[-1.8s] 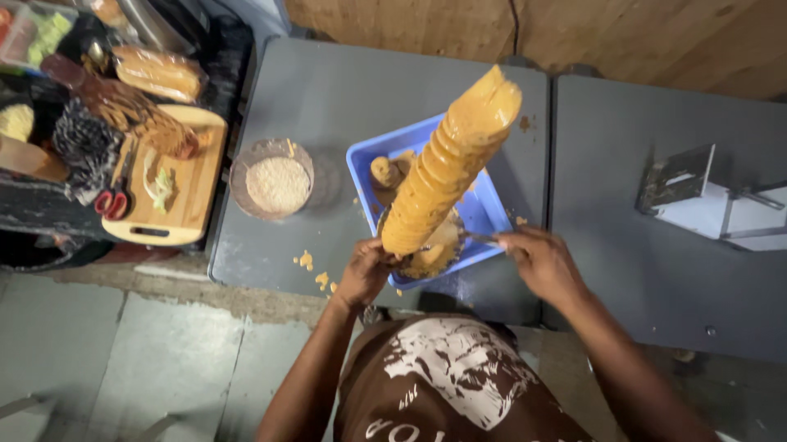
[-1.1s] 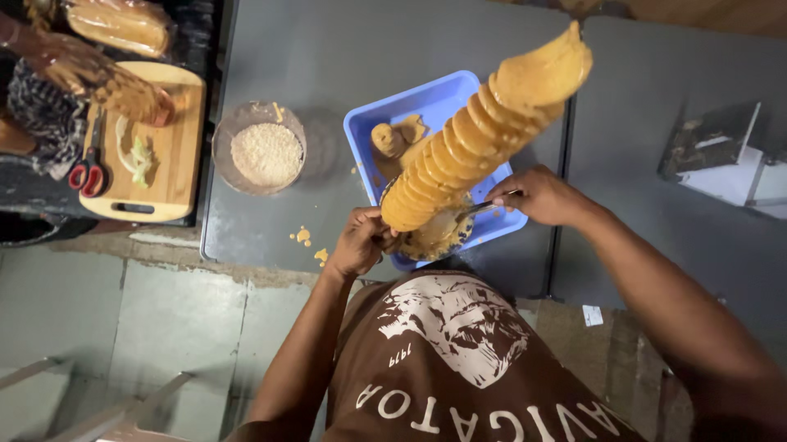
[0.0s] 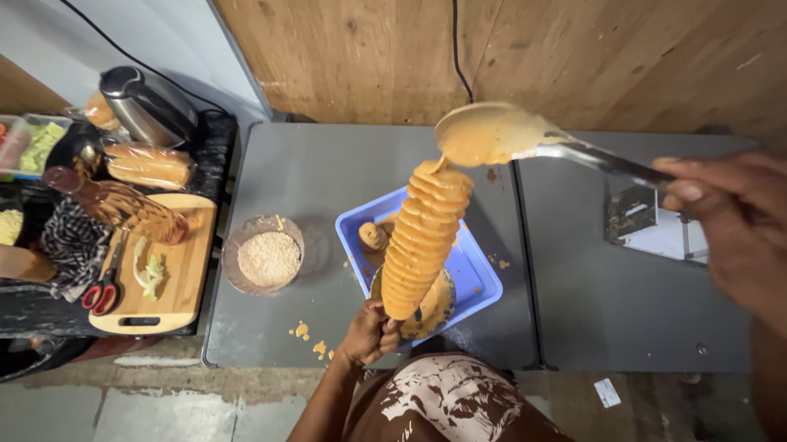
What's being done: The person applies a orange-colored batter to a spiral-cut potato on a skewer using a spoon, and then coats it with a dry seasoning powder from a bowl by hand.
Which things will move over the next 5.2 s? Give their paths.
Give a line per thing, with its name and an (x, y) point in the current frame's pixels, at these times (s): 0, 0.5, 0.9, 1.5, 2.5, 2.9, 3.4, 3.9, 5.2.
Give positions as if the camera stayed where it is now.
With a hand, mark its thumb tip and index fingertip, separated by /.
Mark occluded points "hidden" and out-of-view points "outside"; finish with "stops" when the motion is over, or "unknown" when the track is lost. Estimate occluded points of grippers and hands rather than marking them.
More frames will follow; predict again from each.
spiral-cut potato on a skewer: (423, 239) (428, 239) (429, 243) (427, 239) (440, 246) (426, 269) (388, 295) (363, 295) (382, 279)
metal spoon: (559, 145) (559, 134) (551, 138) (554, 169) (463, 306) (451, 305) (437, 300) stops
bowl of orange batter: (418, 301) (418, 301) (418, 301) (418, 301) (418, 301) (418, 301) (418, 301) (418, 301) (390, 283)
left hand: (391, 303)/(387, 325) (395, 307)/(389, 328) (387, 303)/(388, 330) (392, 305)/(387, 326) (381, 317)/(377, 336) (346, 336)/(354, 339) (325, 377)/(331, 376) (320, 376)/(321, 373) (333, 361)/(337, 359)
right hand: (689, 177)/(673, 167) (708, 178)/(685, 161) (688, 186)/(666, 174) (677, 203)/(669, 184) (485, 303)/(479, 300) (468, 300)/(465, 295) (493, 205)/(504, 176) (305, 256)/(283, 250) (431, 274)/(430, 275)

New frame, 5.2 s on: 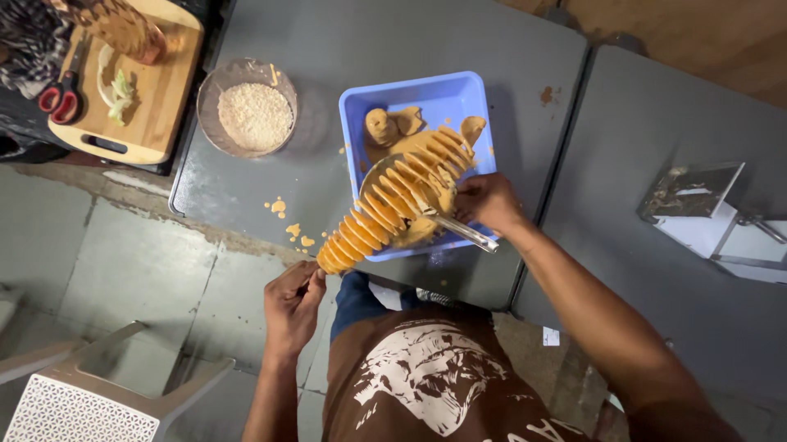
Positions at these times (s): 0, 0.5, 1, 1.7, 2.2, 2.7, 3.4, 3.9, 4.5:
spiral-cut potato on a skewer: (400, 196) (445, 182) (408, 193) (378, 203) (360, 201) (354, 195) (377, 199) (372, 191) (380, 191)
metal spoon: (448, 222) (544, 221) (571, 239) hidden hidden (545, 253) stops
bowl of orange batter: (408, 200) (526, 176) (573, 208) hidden hidden (549, 225) stops
left hand: (322, 270)/(327, 268) (359, 253)/(364, 254) (345, 266)/(348, 262) (340, 277)/(340, 268) (327, 270)/(330, 261) (314, 255)/(315, 261) (327, 244)/(324, 252) (316, 239)/(321, 236) (328, 245)/(332, 232)
right hand: (455, 200)/(454, 199) (572, 205)/(568, 196) (605, 260)/(606, 249) (280, 96)/(268, 67) (299, 135)/(270, 101) (271, 111)/(283, 116) (410, 153)/(396, 136) (420, 160)/(388, 160) (418, 170)/(377, 169)

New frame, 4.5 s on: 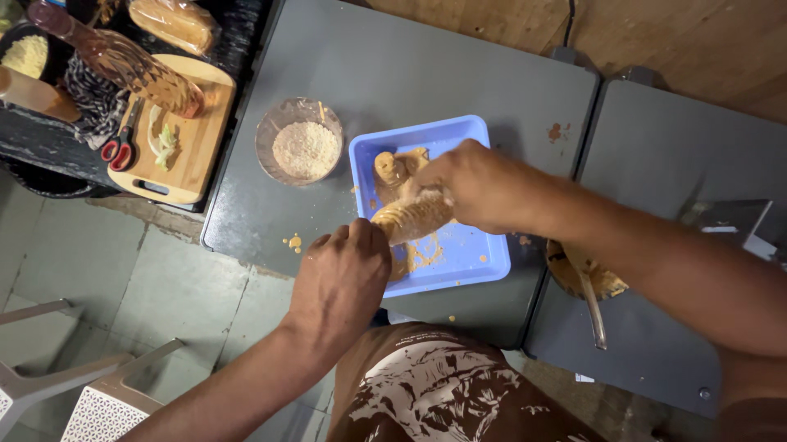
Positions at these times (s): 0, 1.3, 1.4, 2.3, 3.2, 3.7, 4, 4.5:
spiral-cut potato on a skewer: (414, 216) (379, 198) (383, 196) (426, 194) (401, 224) (381, 233) (370, 229) (389, 234)
left hand: (362, 267)/(366, 255) (345, 266)/(346, 250) (347, 264)/(346, 246) (362, 237)/(365, 233) (344, 277)/(347, 278) (348, 302)/(355, 297) (333, 294)/(341, 292) (346, 279)/(350, 284)
right hand: (453, 196)/(412, 193) (311, 180)/(311, 181) (320, 192)/(322, 192) (449, 159)/(435, 149) (394, 154)/(368, 139) (312, 174)/(288, 163) (294, 166)/(287, 164) (394, 212)/(373, 208)

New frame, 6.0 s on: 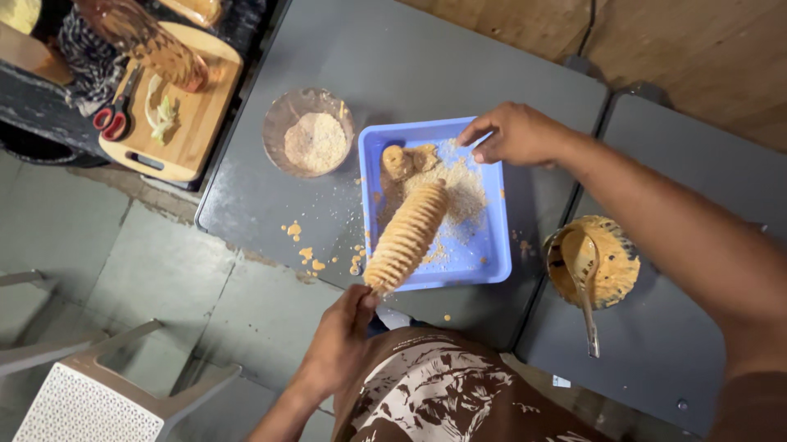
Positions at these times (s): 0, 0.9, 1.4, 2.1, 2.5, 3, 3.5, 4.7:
spiral-cut potato on a skewer: (407, 236) (422, 247) (426, 239) (469, 215) (466, 202) (462, 194) (465, 183) (511, 179)
left hand: (372, 298)/(371, 298) (398, 318)/(403, 324) (382, 330)/(385, 333) (403, 297)/(407, 294) (416, 281)/(416, 280) (421, 278)/(420, 282) (428, 279)/(425, 279) (439, 276)/(437, 274)
right hand: (479, 160)/(463, 144) (339, 149)/(323, 135) (326, 178)/(299, 145) (383, 141)/(385, 143) (501, 119)/(497, 120) (534, 86)/(520, 82) (510, 157)/(481, 149) (347, 196)/(330, 144)

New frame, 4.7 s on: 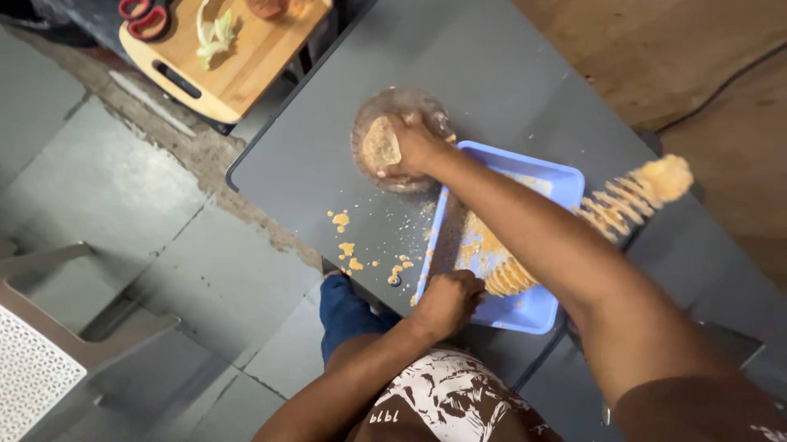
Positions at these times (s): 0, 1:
spiral-cut potato on a skewer: (590, 227) (529, 233)
left hand: (480, 297)/(478, 294) (458, 290)/(460, 286)
right hand: (389, 178)/(387, 115) (516, 185)/(507, 175)

